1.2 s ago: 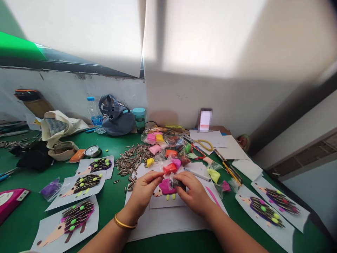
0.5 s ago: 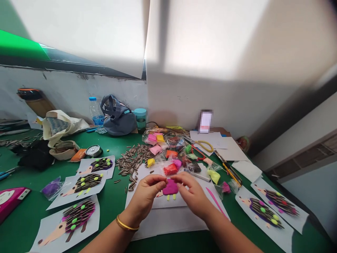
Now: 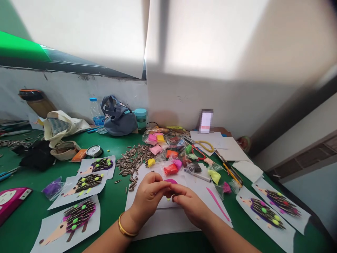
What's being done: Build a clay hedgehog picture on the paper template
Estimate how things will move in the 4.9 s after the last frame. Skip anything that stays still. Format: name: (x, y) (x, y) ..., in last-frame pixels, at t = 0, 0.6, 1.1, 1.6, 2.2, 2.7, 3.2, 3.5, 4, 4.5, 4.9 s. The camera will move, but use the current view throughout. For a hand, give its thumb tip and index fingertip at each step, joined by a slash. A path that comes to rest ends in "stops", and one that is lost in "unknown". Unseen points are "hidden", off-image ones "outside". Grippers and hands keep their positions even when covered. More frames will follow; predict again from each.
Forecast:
paper card with magenta clay hedgehog: (168, 195) (168, 195) (168, 195) (168, 195) (168, 195) (168, 195) (170, 194) (170, 199) (171, 203) stops
sunflower seed: hidden hidden hidden hidden hidden hidden (180, 190) (182, 189) (182, 199) stops
left hand: (167, 186)/(172, 184) (168, 185)/(163, 192) (167, 190)/(168, 195) (127, 159)/(130, 157) (137, 163)/(138, 159) (158, 178)/(161, 179) (162, 193)/(167, 193) (162, 196)/(164, 198) (170, 201)/(180, 197) stops
right hand: (175, 202)/(162, 190) (175, 188)/(168, 185) (143, 163)/(141, 163) (146, 159)/(146, 160) unknown

